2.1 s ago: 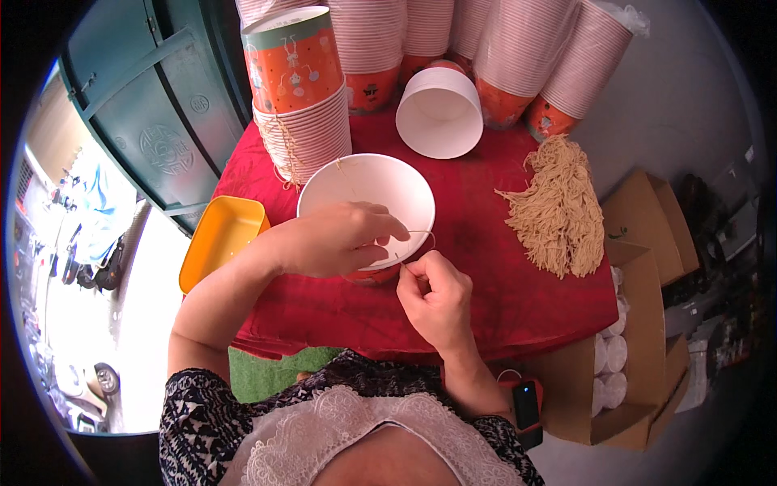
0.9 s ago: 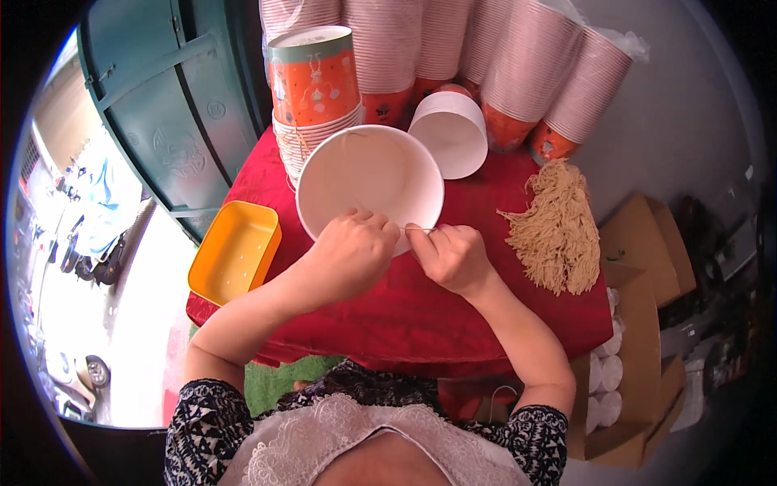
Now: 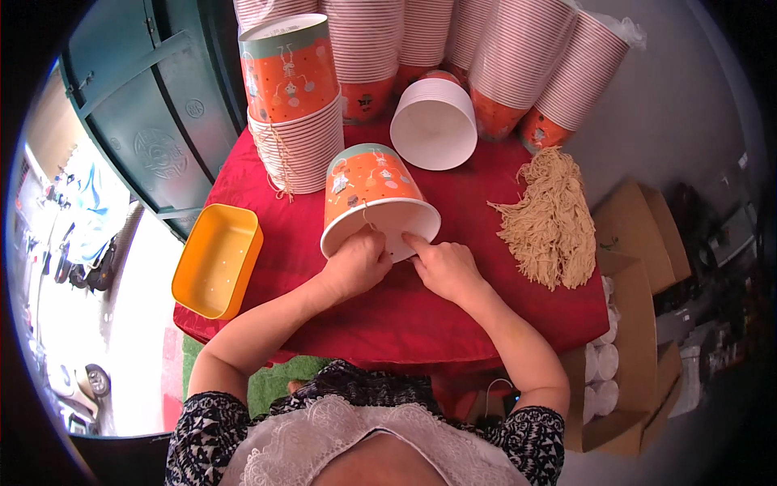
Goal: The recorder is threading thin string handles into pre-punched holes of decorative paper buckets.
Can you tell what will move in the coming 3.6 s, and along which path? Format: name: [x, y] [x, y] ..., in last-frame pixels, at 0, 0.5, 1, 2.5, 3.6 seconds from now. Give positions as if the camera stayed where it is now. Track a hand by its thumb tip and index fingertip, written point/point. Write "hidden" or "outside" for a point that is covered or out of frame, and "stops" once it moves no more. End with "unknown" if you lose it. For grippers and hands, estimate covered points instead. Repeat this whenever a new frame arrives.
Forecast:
thin beige string handle: [367, 219] [367, 225] [378, 238] [355, 276] [348, 249]
left hand: [383, 256]/[377, 253] [394, 249]/[391, 255] [402, 262]/[400, 252] [400, 250]/[399, 250] [394, 252]/[390, 251]
right hand: [418, 260]/[409, 237] [416, 263]/[405, 237] [418, 240]/[408, 223] [409, 242]/[408, 238] [404, 241]/[403, 234]

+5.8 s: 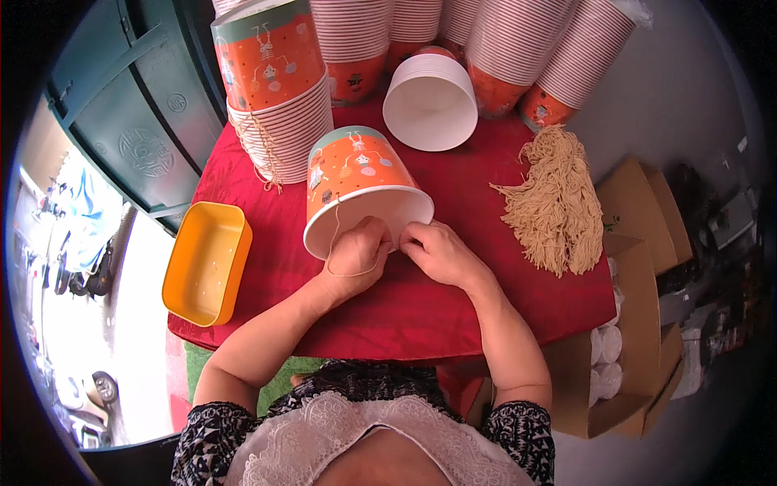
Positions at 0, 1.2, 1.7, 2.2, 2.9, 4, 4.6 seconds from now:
orange decorated paper bucket: [363, 190] [354, 190] [352, 189] [351, 190] [354, 190] [343, 194] [341, 194]
thin beige string handle: [342, 273] [336, 247] [342, 259] [353, 276] [354, 270] [356, 262] [356, 260]
left hand: [384, 244]/[383, 240] [393, 236]/[389, 246] [393, 237]/[390, 237] [390, 247]/[390, 239] [392, 245]/[389, 242] [389, 235]/[389, 236] [385, 227]/[385, 231]

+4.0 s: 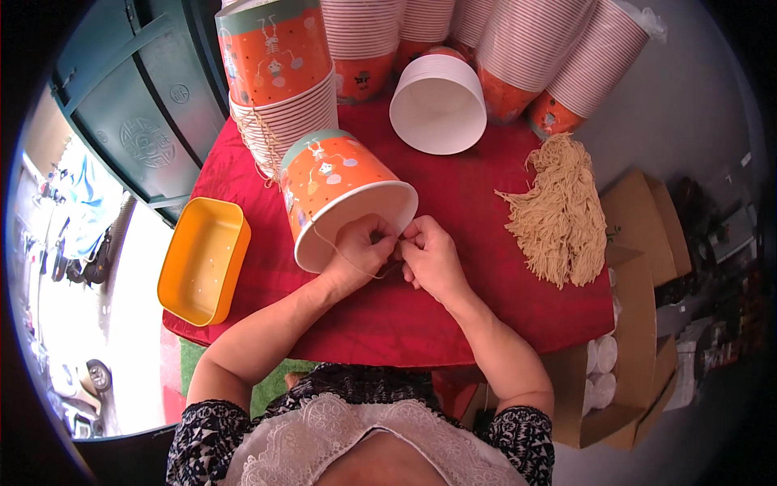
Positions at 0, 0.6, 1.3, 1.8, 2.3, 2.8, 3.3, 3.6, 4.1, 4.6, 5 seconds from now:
thin beige string handle: [356, 265] [356, 264] [355, 256] [356, 260] [355, 257] [355, 256] [361, 262] [362, 257] [360, 252] [360, 248] [357, 243]
left hand: [391, 239]/[391, 241] [388, 231]/[387, 235] [377, 241]/[378, 233] [379, 245]/[377, 242] [380, 245]/[376, 241] [379, 244]/[376, 240] [378, 249]/[377, 245] [384, 254]/[382, 247] [378, 244]/[378, 243] [374, 243]/[373, 244] [374, 241]/[369, 241]

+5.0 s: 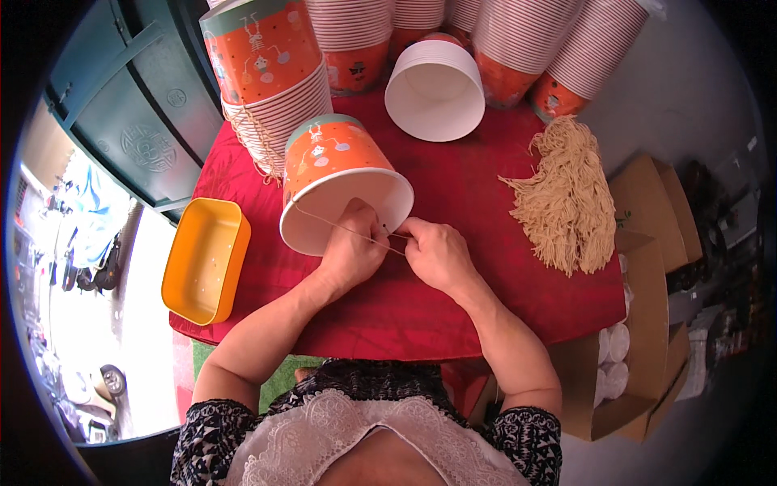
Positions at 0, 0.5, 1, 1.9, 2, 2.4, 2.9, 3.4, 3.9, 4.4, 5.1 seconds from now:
orange decorated paper bucket: [342, 181] [346, 178] [361, 186] [327, 237] [331, 237] [343, 247] [338, 244] [315, 225] [309, 242] [314, 261] [318, 264]
thin beige string handle: [358, 234] [360, 229] [384, 246] [392, 267] [377, 291] [374, 303] [379, 291] [370, 285] [372, 297] [381, 314] [380, 321]
left hand: [375, 231]/[370, 232] [377, 228]/[373, 223] [376, 285]/[368, 285] [243, 220]/[253, 228] [245, 220]/[256, 228] [260, 226]/[271, 231] [254, 226]/[266, 229] [242, 241]/[247, 235] [219, 259]/[226, 251] [211, 262]/[221, 259] [213, 265]/[224, 263]
right hand: [411, 239]/[402, 230] [412, 234]/[400, 228] [417, 210]/[417, 218] [444, 220]/[445, 198] [432, 241]/[425, 219] [395, 280]/[359, 268] [367, 294]/[367, 292] [365, 288]/[384, 299] [425, 252]/[414, 239] [402, 250]/[408, 232] [422, 245]/[423, 256]

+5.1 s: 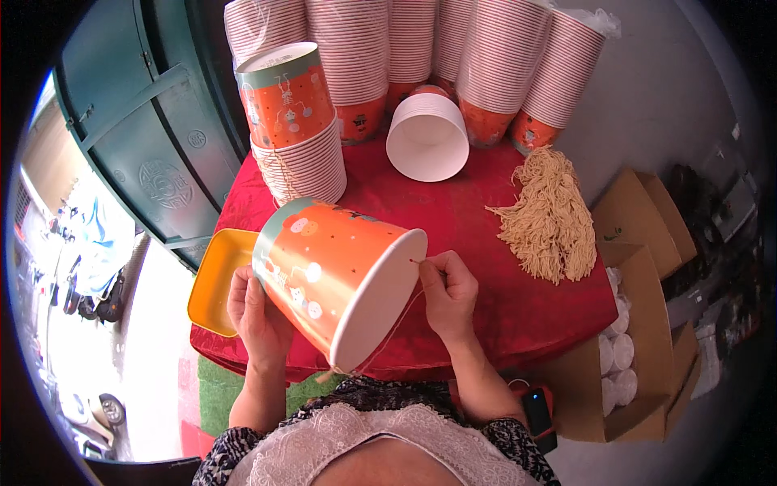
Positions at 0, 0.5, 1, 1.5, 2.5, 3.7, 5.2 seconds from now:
orange decorated paper bucket: [339, 279] [323, 264] [332, 269] [294, 260] [198, 68] [281, 72] [286, 91]
thin beige string handle: [392, 328] [384, 317] [352, 364] [311, 367] [225, 123] [271, 144] [274, 162]
left hand: [249, 278]/[258, 277] [240, 265]/[245, 261] [253, 273]/[237, 242] [244, 309]/[241, 228] [170, 73]/[180, 71] [266, 68]/[261, 44] [274, 90]/[265, 63]
right hand: [424, 262]/[425, 271] [417, 255]/[416, 241] [407, 261]/[409, 223] [383, 269]/[380, 227] [401, 257]/[402, 257] [405, 259]/[406, 257] [410, 258]/[408, 254]

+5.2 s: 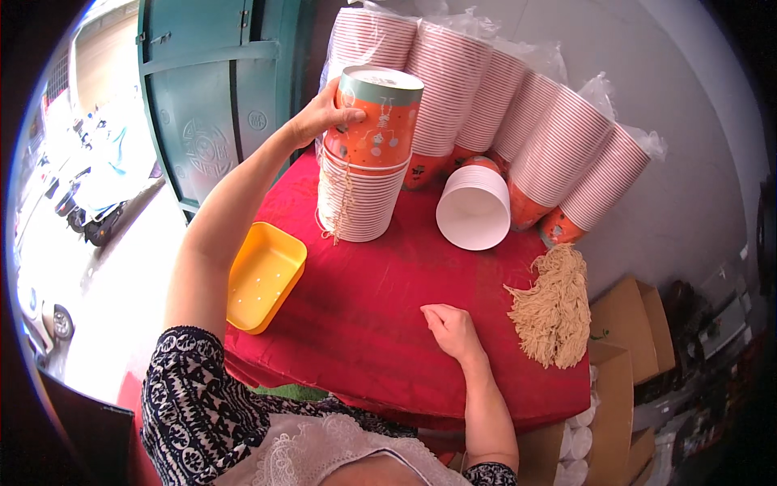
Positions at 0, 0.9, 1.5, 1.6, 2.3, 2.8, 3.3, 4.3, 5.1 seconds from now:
left hand: [368, 115]/[360, 82] [369, 119]/[361, 83] [367, 122]/[360, 83] [367, 122]/[359, 83] [320, 156]/[322, 147] [299, 140]/[295, 136] [420, 87]/[417, 72] [453, 103]/[443, 89] [438, 204]/[426, 202]
right hand: [428, 311]/[426, 307] [427, 312]/[425, 308] [426, 313]/[425, 308] [425, 313]/[424, 308] [424, 313]/[422, 307] [423, 313]/[421, 308] [422, 314]/[420, 308] [422, 311]/[421, 309] [491, 237]/[502, 237]

